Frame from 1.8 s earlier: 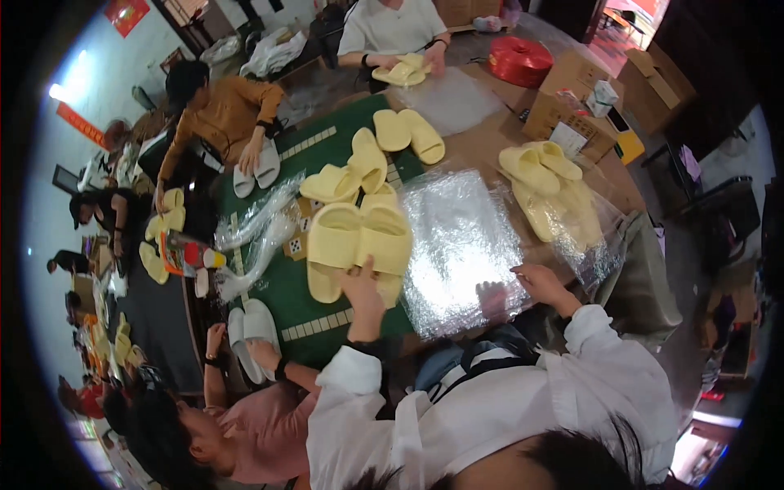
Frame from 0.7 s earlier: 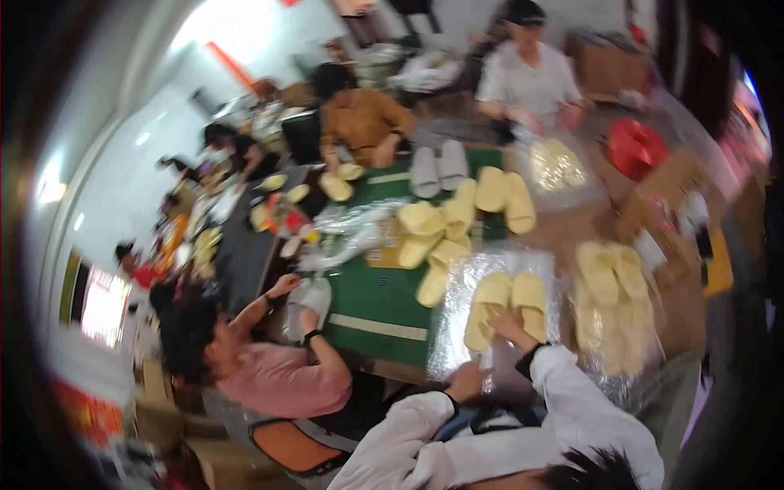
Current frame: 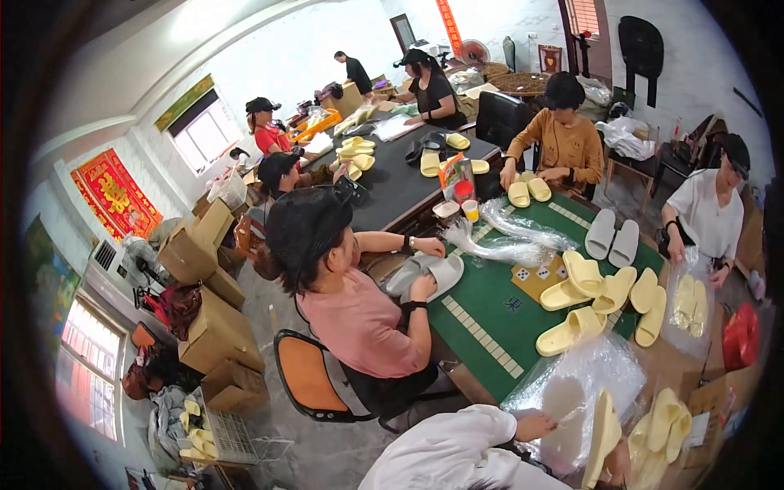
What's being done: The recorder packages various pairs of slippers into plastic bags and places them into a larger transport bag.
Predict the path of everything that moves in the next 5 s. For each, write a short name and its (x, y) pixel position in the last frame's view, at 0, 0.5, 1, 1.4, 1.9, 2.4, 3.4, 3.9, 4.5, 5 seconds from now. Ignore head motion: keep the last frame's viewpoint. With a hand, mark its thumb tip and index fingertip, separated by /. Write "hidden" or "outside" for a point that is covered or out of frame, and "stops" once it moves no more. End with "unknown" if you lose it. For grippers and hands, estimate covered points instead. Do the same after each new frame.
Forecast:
pair of yellow slippers: (603, 439) (570, 460) (584, 444) (599, 413) (597, 397) (599, 434) (655, 450) (651, 445) stops
clear plastic bag: (573, 398) (583, 394) (578, 393) (604, 397) (595, 402) (600, 438) (648, 457) (645, 452) stops
left hand: (540, 432)/(552, 425) (556, 416)/(566, 411) (566, 419)/(582, 408) (556, 440)/(575, 441) (585, 414)/(594, 406) (624, 408)/(628, 407) (651, 415)/(655, 410) (631, 415)/(639, 407) (613, 432)/(617, 427) (591, 447)/(592, 444)
right hand: (609, 430)/(605, 425) (584, 467)/(581, 462) (574, 453)/(581, 448) (580, 424)/(586, 423) (580, 425)/(588, 418) (601, 460)/(596, 457) (677, 439)/(673, 438) (678, 432)/(677, 430) (689, 420)/(698, 416) (719, 396)/(725, 389)

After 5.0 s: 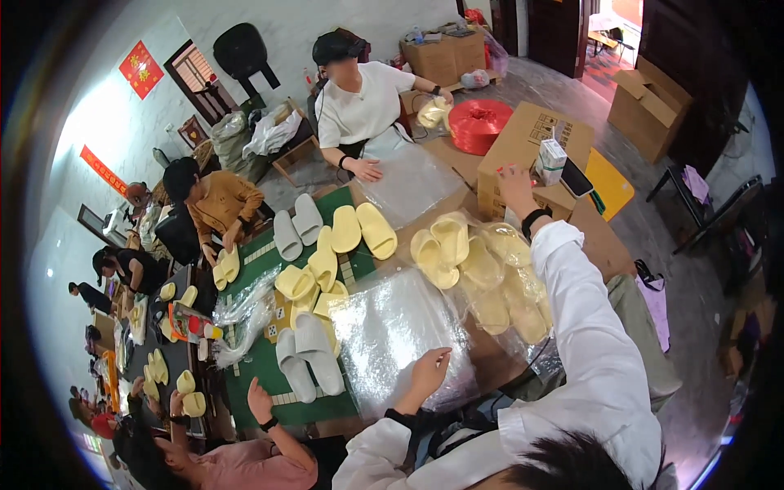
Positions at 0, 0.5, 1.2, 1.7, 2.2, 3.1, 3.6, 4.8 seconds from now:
bunch of bagged yellow slippers: (484, 272) (484, 272) (484, 272) (484, 272) (484, 272) (501, 278) (505, 275) (672, 464)
pair of grey slippers: (309, 356) (309, 356) (309, 356) (326, 348) (352, 339) (388, 313) stops
left hand: (448, 355)/(449, 350) (440, 365)/(443, 360) (397, 374)/(398, 367) (333, 352)/(325, 344) (340, 348)/(335, 340) (455, 257)/(446, 243) (492, 283)/(494, 276) (631, 401)/(644, 383)
right hand: (503, 181)/(502, 170) (513, 173)/(515, 169) (400, 351)/(395, 329) (420, 390)/(418, 371) (416, 404)/(415, 383) (547, 308)/(573, 313) (505, 294)/(534, 290) (679, 455)/(690, 453)

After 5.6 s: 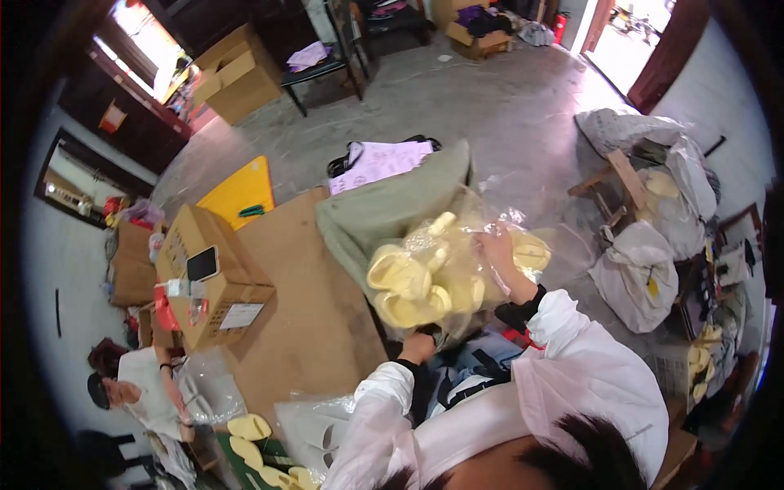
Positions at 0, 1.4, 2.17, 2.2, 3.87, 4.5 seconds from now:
bunch of bagged yellow slippers: (447, 269) (432, 255) (428, 267) (433, 266) hidden hidden
pair of grey slippers: (321, 435) (321, 435) (321, 435) (321, 435) (321, 435) (341, 437)
large green woven sack: (398, 233) (411, 248) (417, 233) (420, 231) (374, 265) (374, 265)
left hand: (431, 347)/(425, 346) (441, 339)/(440, 339) (435, 340)/(433, 336) (436, 341)/(433, 337) (393, 437)/(378, 432) (408, 427)/(395, 424)
right hand: (472, 234)/(476, 226) (452, 220)/(454, 218) (415, 291)/(416, 289) (415, 295)/(416, 292) (352, 398)/(340, 397) (365, 439)/(348, 443)

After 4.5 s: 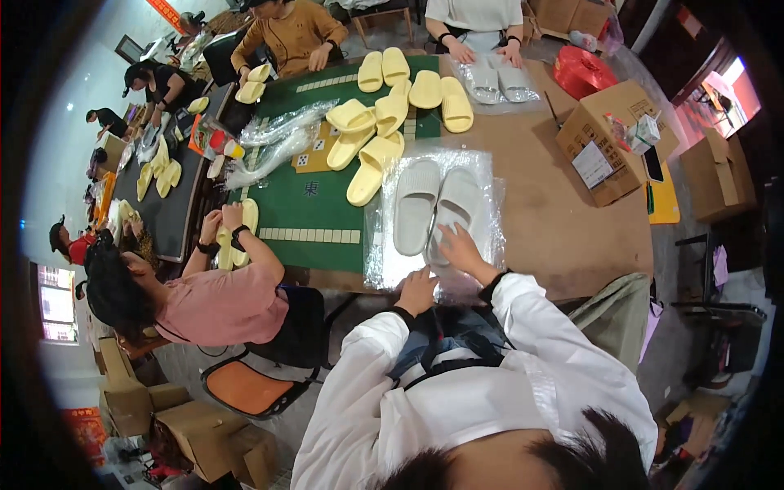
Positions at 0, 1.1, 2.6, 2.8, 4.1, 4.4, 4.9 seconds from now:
pair of grey slippers: (436, 212) (508, 242) (481, 303) (478, 297) (503, 251) (505, 255) (487, 253)
clear plastic bag: (437, 220) (433, 218) (446, 204) (445, 206) (437, 211) (446, 219) (452, 219)
left hand: (432, 290)/(437, 278) (421, 281)/(435, 268) (438, 249)/(444, 239) (438, 239)/(441, 230) (442, 264)/(448, 236) (448, 267)/(459, 245) (442, 274)/(461, 254)
right hand: (440, 246)/(438, 224) (519, 257)/(520, 246) (493, 306)/(485, 300) (492, 299)/(483, 294) (509, 262)/(513, 264) (499, 267)/(501, 263) (477, 270)/(479, 260)

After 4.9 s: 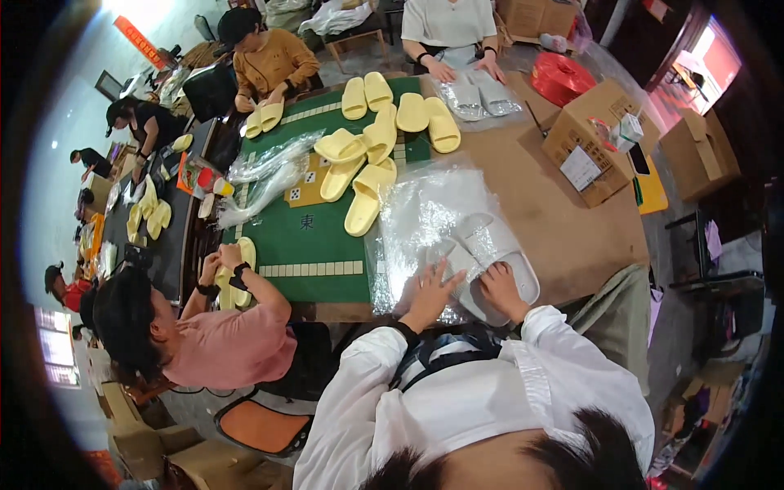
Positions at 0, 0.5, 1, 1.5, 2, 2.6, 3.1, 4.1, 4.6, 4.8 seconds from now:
pair of grey slippers: (488, 267) (476, 243) (471, 224) (469, 233) (506, 175) (531, 193) stops
clear plastic bag: (451, 239) (455, 230) (456, 224) (459, 231) (506, 176) (530, 197) stops
pair of yellow slippers: (235, 272) (235, 272) (235, 272) (235, 272) (235, 272) (235, 272) (336, 211) (436, 237) (453, 237) (453, 239)
left hand: (447, 293)/(464, 272) (452, 300)/(476, 283) (482, 283)/(490, 267) (492, 241)/(497, 228) (430, 283)/(427, 274) (421, 284)/(422, 271) (354, 216)/(325, 204) (435, 245)/(437, 237) (448, 249)/(449, 243) (446, 269)/(449, 264)
right hand: (481, 285)/(481, 276) (474, 263)/(477, 255) (462, 235)/(467, 220) (490, 257)/(492, 237) (543, 156)/(541, 154) (505, 232)/(507, 224) (429, 295)/(435, 275) (442, 307)/(440, 305) (563, 261)/(567, 259) (634, 190)/(648, 190)

